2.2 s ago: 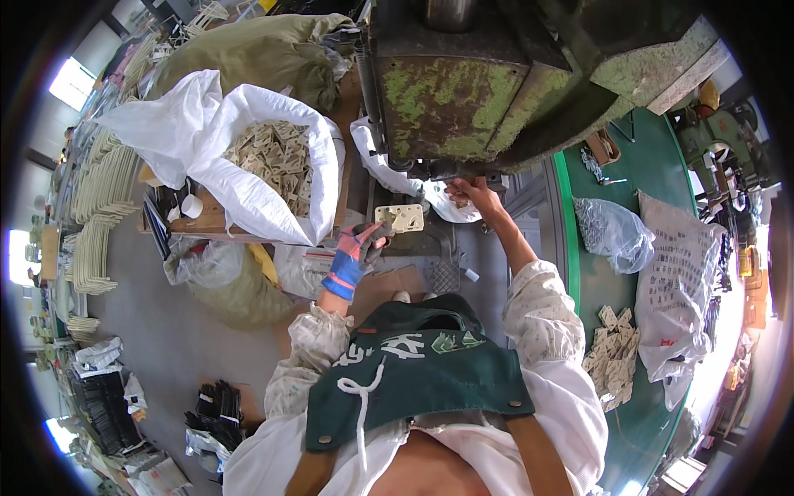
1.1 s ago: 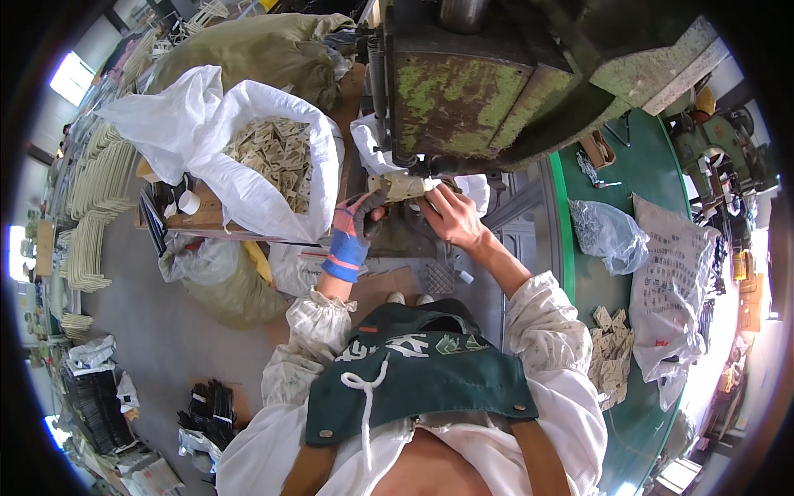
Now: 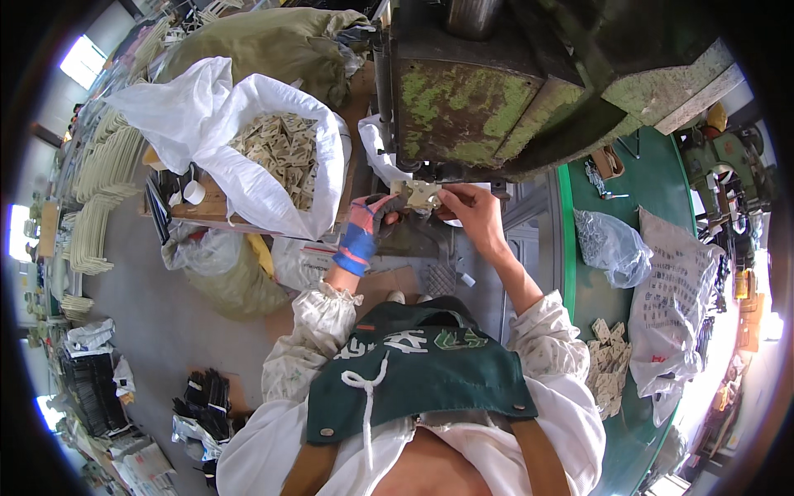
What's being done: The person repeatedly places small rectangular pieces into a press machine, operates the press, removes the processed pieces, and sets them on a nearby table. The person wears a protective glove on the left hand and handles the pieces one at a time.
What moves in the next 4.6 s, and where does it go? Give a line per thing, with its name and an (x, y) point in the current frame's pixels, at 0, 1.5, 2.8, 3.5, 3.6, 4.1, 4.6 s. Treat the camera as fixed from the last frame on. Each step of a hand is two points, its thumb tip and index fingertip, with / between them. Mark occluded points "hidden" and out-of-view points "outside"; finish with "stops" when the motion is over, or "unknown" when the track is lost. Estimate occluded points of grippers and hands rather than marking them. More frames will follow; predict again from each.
beige perforated metal hinge plate: (416, 195) (414, 196) (424, 196) (422, 196) (424, 199) (425, 195) (432, 190)
left hand: (399, 209)/(400, 207) (399, 204)/(402, 212) (401, 207)/(405, 212) (394, 208)/(400, 201) (394, 206)/(401, 200) (382, 210)/(402, 195) (404, 200)/(412, 189)
right hand: (443, 193)/(439, 190) (454, 191)/(456, 186) (446, 194)/(452, 197) (426, 202)/(435, 205) (427, 203)/(439, 206) (427, 204)/(447, 217) (439, 193)/(460, 205)

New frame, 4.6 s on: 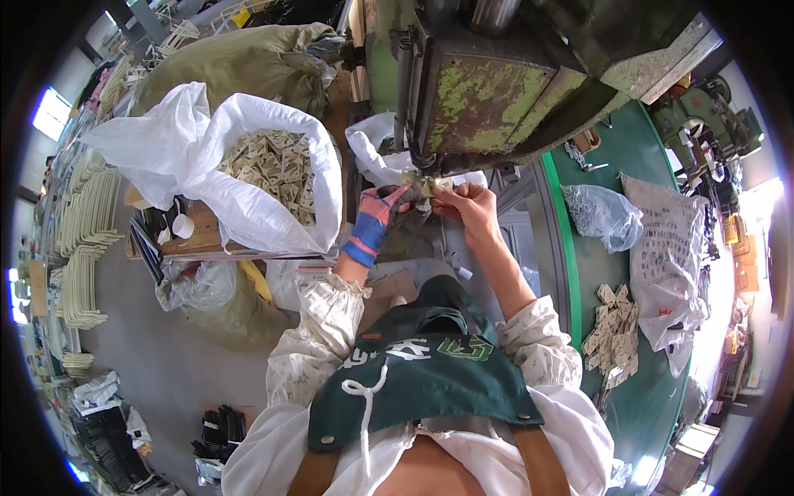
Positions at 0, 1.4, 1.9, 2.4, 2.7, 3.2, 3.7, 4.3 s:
beige perforated metal hinge plate: (426, 187) (427, 190) (430, 192) (428, 193) (430, 187) (612, 293) (604, 280) hidden
left hand: (404, 200)/(410, 188) (407, 194)/(409, 195) (409, 208)/(419, 197) (406, 216)/(417, 197) (409, 200)/(416, 198) (315, 204)/(333, 197) (412, 226)/(423, 228) (422, 244)/(421, 252)
right hand: (441, 187)/(463, 196) (454, 191)/(460, 195) (458, 188)/(457, 188) (457, 189)/(458, 192) (458, 186)/(458, 187) (528, 257)/(530, 255) (593, 288)/(598, 282) (452, 193)/(450, 188)

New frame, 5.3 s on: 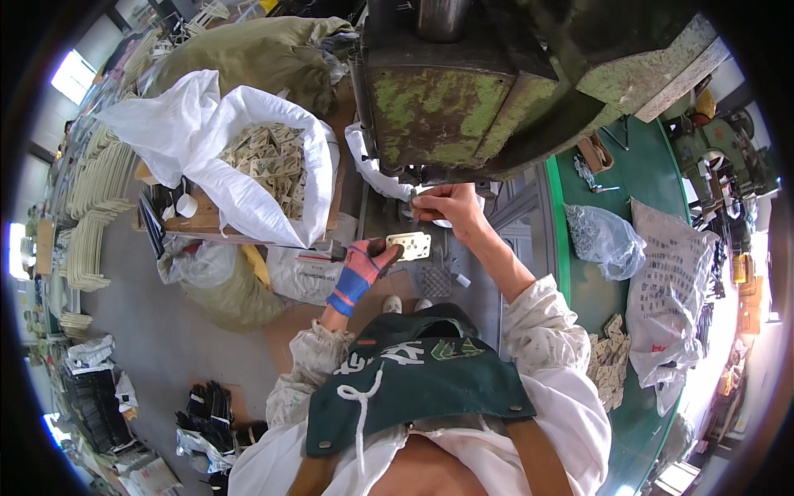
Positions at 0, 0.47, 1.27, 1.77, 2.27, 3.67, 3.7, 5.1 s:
beige perforated metal hinge plate: (408, 246) (426, 198) (417, 198) (421, 197) (419, 206) (425, 203) (426, 199) (403, 216)
left hand: (397, 246)/(394, 258) (403, 202)/(408, 212) (402, 203)/(412, 207) (403, 199)/(414, 219) (393, 193)/(405, 211) (404, 201)/(410, 219) (405, 201)/(411, 220) (377, 216)/(382, 220)
right hand: (419, 198)/(417, 200) (443, 202)/(440, 199) (442, 185)/(443, 196) (445, 187)/(444, 201) (442, 205)/(438, 200) (438, 198)/(441, 188) (441, 194)/(445, 189) (450, 200)/(451, 200)

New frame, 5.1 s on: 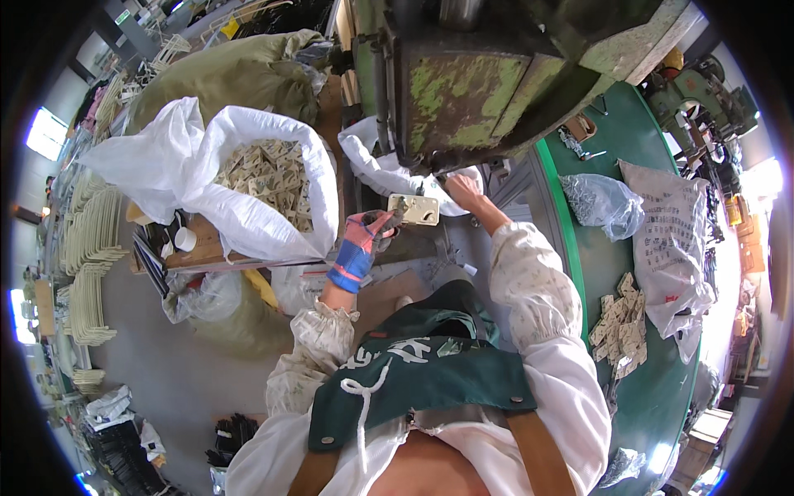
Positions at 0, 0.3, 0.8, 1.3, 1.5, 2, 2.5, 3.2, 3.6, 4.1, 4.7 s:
beige perforated metal hinge plate: (413, 210) (392, 219) (388, 219) (403, 213) (403, 211) (388, 214) (388, 200) (412, 196) stops
left hand: (388, 214)/(392, 217) (379, 224)/(381, 234) (367, 226)/(375, 233) (386, 219)/(392, 229) (384, 219)/(390, 229) (366, 228)/(373, 228) (365, 216)/(373, 224) (392, 208)/(396, 205) (392, 204)/(397, 205) (390, 205)/(395, 204) (395, 212)/(397, 206)
right hand: (449, 190)/(449, 190) (445, 192)/(446, 190) (450, 190)/(452, 186) (448, 193)/(448, 183) (433, 187)/(432, 184) (457, 181)/(456, 174) (424, 195)/(425, 190) (450, 194)/(448, 187) (440, 190)/(437, 185) (436, 183)/(436, 174) (428, 192)/(428, 185)

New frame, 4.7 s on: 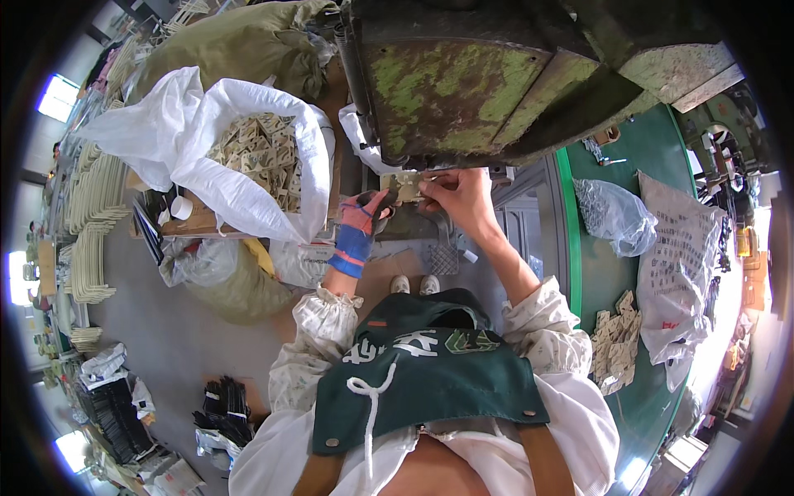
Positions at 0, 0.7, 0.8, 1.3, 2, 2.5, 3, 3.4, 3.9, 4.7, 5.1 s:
beige perforated metal hinge plate: (404, 187) (413, 184) (413, 185) (411, 184) (417, 179) (414, 175) (421, 178) stops
left hand: (389, 201)/(394, 193) (384, 186)/(389, 191) (383, 183)/(386, 189) (385, 188)/(387, 191) (382, 182)/(386, 178) (391, 180)/(399, 172) (388, 190)/(395, 178) (400, 198)/(403, 182) (397, 184)/(399, 184) (403, 195)/(415, 181) (407, 186)/(412, 187)
right hand: (426, 184)/(427, 177) (441, 181)/(447, 182) (433, 185)/(438, 184) (422, 191)/(428, 189) (428, 184)/(444, 191) (435, 178)/(451, 184) (433, 184)/(444, 191) (434, 185)/(445, 190) (442, 184)/(453, 190) (451, 177)/(468, 183) (451, 182)/(467, 188)

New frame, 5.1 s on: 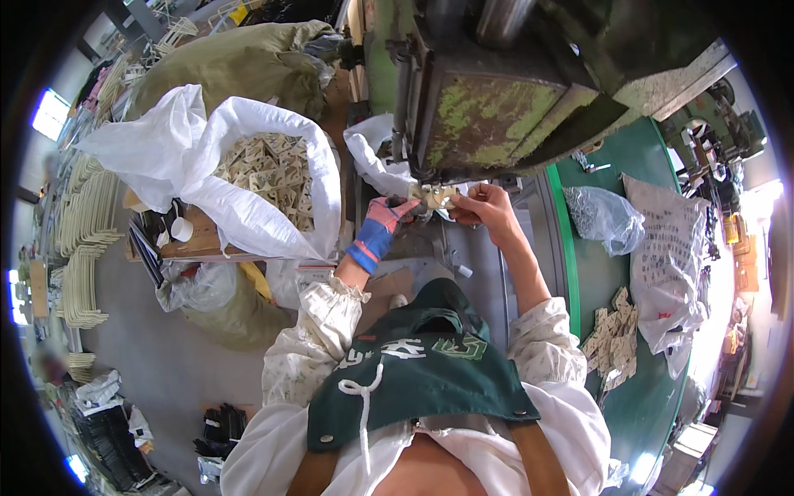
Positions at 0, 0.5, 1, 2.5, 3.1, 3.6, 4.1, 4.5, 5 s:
beige perforated metal hinge plate: (433, 196) (436, 193) (405, 233) (604, 347) hidden hidden hidden hidden hidden
beige perforated metal hinge plate: hidden hidden hidden hidden hidden hidden (608, 347) (538, 283) (404, 259)
left hand: (414, 202)/(418, 202) (413, 200)/(413, 201) (386, 253)/(378, 243) (566, 356)/(583, 335) (559, 320)/(581, 297) (553, 332)/(574, 316) (547, 321)/(552, 308) (531, 294)/(527, 275) (402, 264)/(394, 247)
right hand: (456, 196)/(471, 200) (457, 195)/(470, 198) (438, 236)/(437, 212) (610, 359)/(616, 367) (632, 363)/(634, 367) (575, 406)/(583, 403) (596, 349)/(616, 340) (537, 306)/(565, 283) (453, 185)/(453, 181)

